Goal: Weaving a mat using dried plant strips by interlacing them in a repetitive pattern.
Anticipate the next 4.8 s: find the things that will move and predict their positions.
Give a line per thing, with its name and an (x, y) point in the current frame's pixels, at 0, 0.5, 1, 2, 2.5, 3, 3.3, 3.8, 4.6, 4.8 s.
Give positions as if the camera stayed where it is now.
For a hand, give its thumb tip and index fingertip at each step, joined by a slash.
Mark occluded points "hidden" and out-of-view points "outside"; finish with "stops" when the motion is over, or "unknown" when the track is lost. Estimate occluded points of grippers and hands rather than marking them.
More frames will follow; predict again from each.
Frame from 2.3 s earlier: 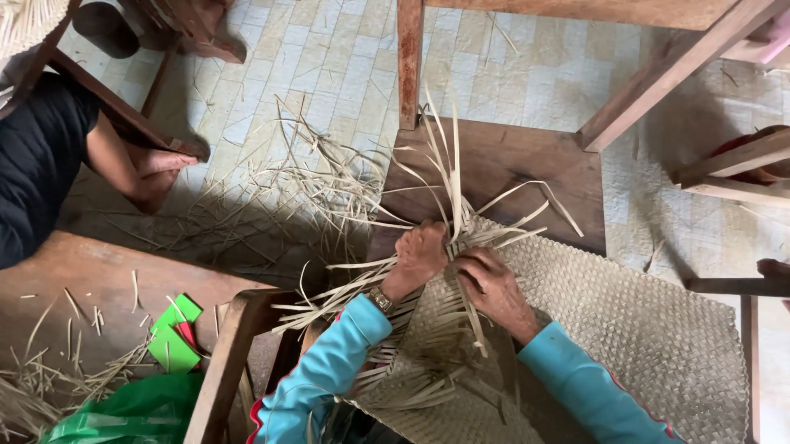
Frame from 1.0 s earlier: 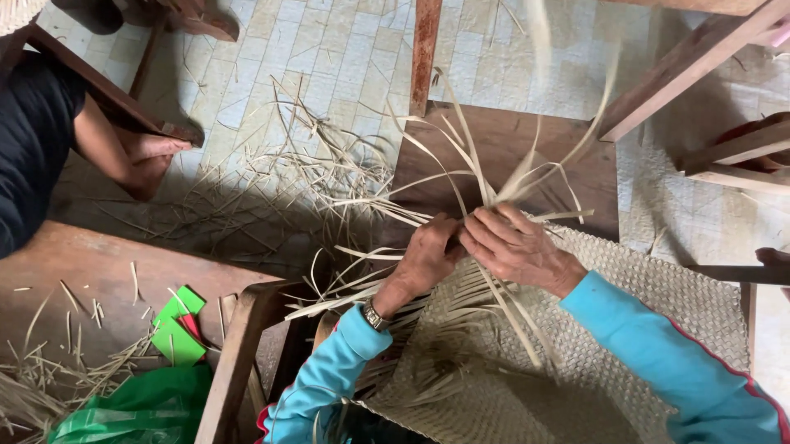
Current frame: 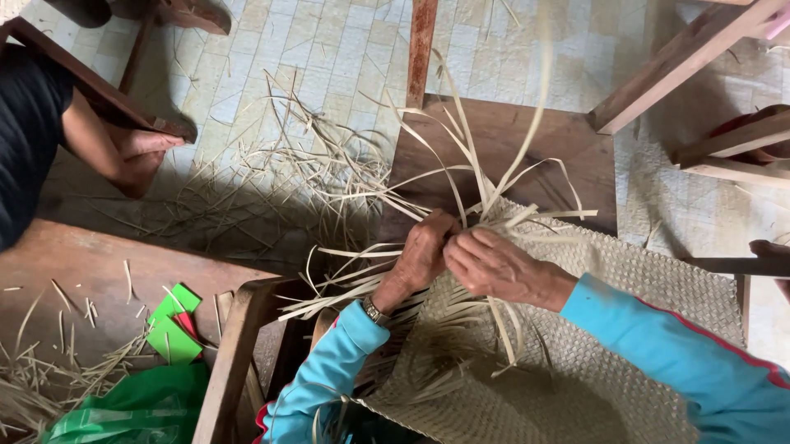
woven straw mat with loose strips: (549, 331) (551, 331) (547, 328) (559, 334) (564, 332) (566, 331) (573, 329) stops
left hand: (457, 246)/(457, 238) (468, 243)/(465, 235) (468, 240)/(463, 235) (450, 225)/(448, 222) (449, 225)/(447, 230) (452, 227)/(449, 228) (446, 218)/(447, 227) (456, 217)/(447, 222) (463, 221)/(455, 224) (462, 216)/(454, 220)
right hand: (460, 256)/(454, 252) (492, 232)/(483, 232) (492, 236)/(484, 239) (466, 221)/(464, 215) (461, 209)/(454, 209) (452, 217)/(459, 217) (474, 239)/(463, 232) (473, 235)/(471, 220) (473, 212)/(471, 212) (485, 218)/(480, 213)

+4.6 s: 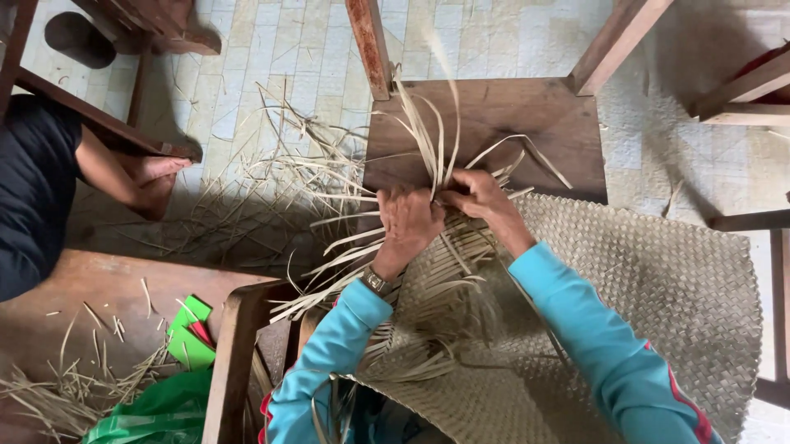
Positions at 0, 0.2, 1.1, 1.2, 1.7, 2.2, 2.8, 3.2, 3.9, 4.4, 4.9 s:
left hand: (433, 206)/(427, 210) (434, 200)/(431, 206) (442, 191)/(432, 203) (440, 191)/(433, 206) (438, 187)/(436, 208) (439, 187)/(433, 204) (453, 193)/(437, 207) (443, 201)/(437, 202) (444, 204)/(433, 216) (443, 205)/(441, 216) (444, 196)/(443, 206)
right hand: (436, 195)/(436, 196) (450, 200)/(446, 196) (455, 218)/(454, 200) (455, 218)/(455, 198) (451, 210)/(454, 199) (438, 230)/(458, 197) (461, 202)/(466, 204) (457, 177)/(463, 180) (466, 187)/(472, 188) (452, 204)/(449, 198) (476, 205)/(470, 188)

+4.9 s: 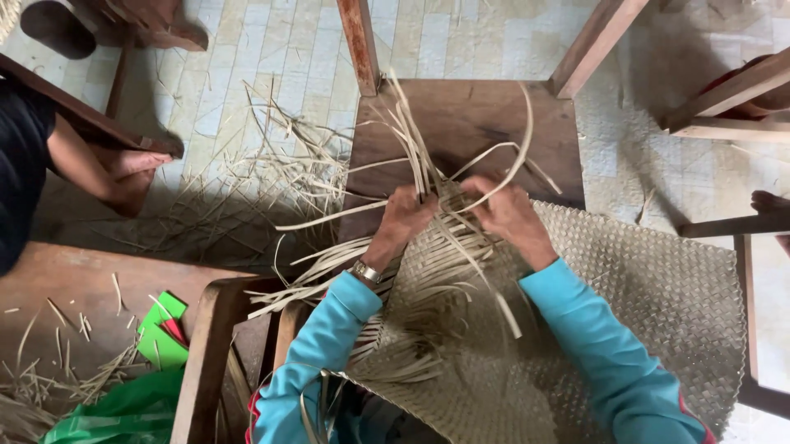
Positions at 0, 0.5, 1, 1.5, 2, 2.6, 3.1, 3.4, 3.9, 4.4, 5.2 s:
right hand: (467, 207)/(461, 190) (449, 215)/(441, 201) (439, 212)/(441, 217) (444, 191)/(441, 190) (437, 177)/(438, 175) (449, 210)/(449, 208) (451, 221)/(456, 228) (474, 230)/(506, 253) (479, 175)/(462, 185) (460, 201)/(451, 192) (449, 209)/(449, 202)

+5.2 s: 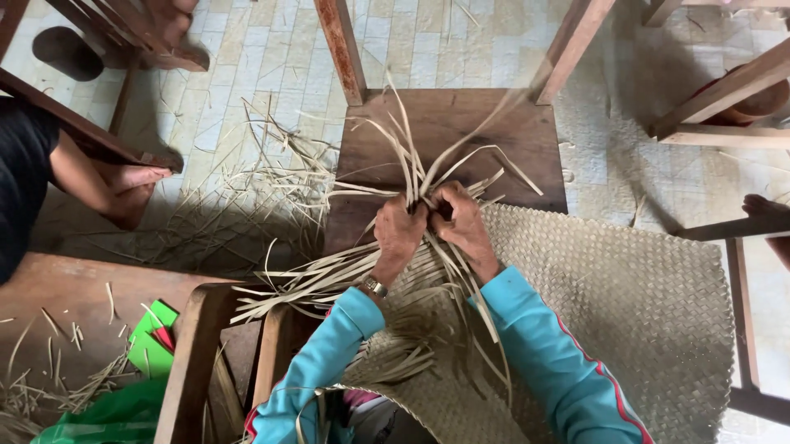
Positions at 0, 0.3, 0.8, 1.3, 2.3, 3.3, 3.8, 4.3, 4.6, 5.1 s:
woven straw mat with loose strips: (543, 321) (537, 317) (534, 312) (530, 319) (533, 313) (521, 321) (519, 318) stops
left hand: (421, 206)/(413, 212) (422, 199)/(415, 211) (409, 194)/(405, 204) (411, 208)/(408, 203) (405, 210)/(400, 213) (423, 224)/(415, 221) (420, 226)/(418, 218) (420, 214)/(421, 212) stops
right hand: (431, 212)/(431, 206) (432, 214)/(438, 203) (427, 203)/(422, 187) (422, 198)/(420, 198) (415, 209)/(411, 202) (412, 192)/(421, 199) (428, 197)/(433, 199) (443, 204)/(441, 206) (443, 207)/(442, 213) (445, 202)/(441, 199)

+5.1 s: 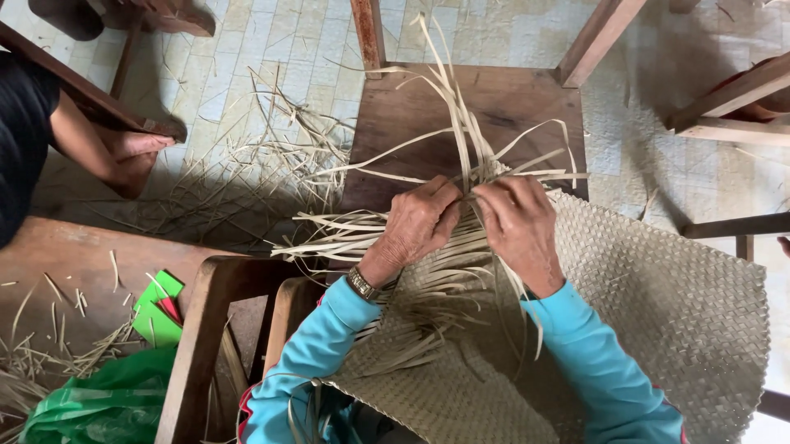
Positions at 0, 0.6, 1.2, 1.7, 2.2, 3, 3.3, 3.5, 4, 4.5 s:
left hand: (460, 205)/(457, 203) (458, 205)/(455, 207) (441, 195)/(438, 196) (435, 194)/(435, 192) (439, 194)/(434, 194) (433, 185)/(429, 196) (431, 187)/(429, 201) (434, 187)/(433, 200) stops
right hand: (482, 194)/(477, 192) (482, 204)/(480, 204) (449, 187)/(452, 182) (446, 182)/(442, 180) (444, 175)/(442, 173) (449, 173)/(439, 171) (440, 185)/(436, 184) (449, 202)/(445, 203) (457, 206)/(452, 183) (452, 208)/(447, 180)

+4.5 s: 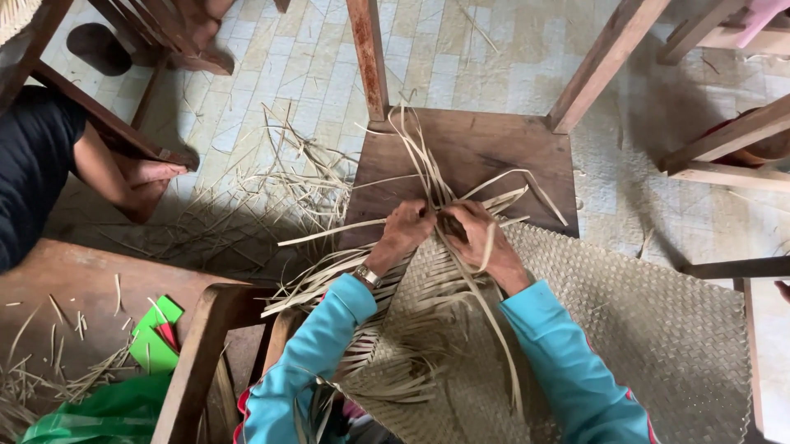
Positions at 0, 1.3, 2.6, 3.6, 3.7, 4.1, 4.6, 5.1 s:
woven straw mat with loose strips: (547, 331) (549, 331) (552, 335) (544, 340) (541, 339) (532, 343) (531, 352) (527, 342)
left hand: (433, 214)/(430, 226) (434, 215)/(435, 225) (436, 210)/(428, 212) (450, 223)/(438, 233) (449, 227)/(437, 234) (446, 241)/(440, 240) (456, 245)/(453, 235) (449, 235)/(443, 248)
right hand: (446, 235)/(442, 210) (448, 212)/(442, 210) (450, 229)/(457, 234) (485, 274)/(472, 264) (477, 256)/(474, 243) (459, 237)/(455, 239) (460, 234)/(452, 217) (460, 251)/(457, 260)

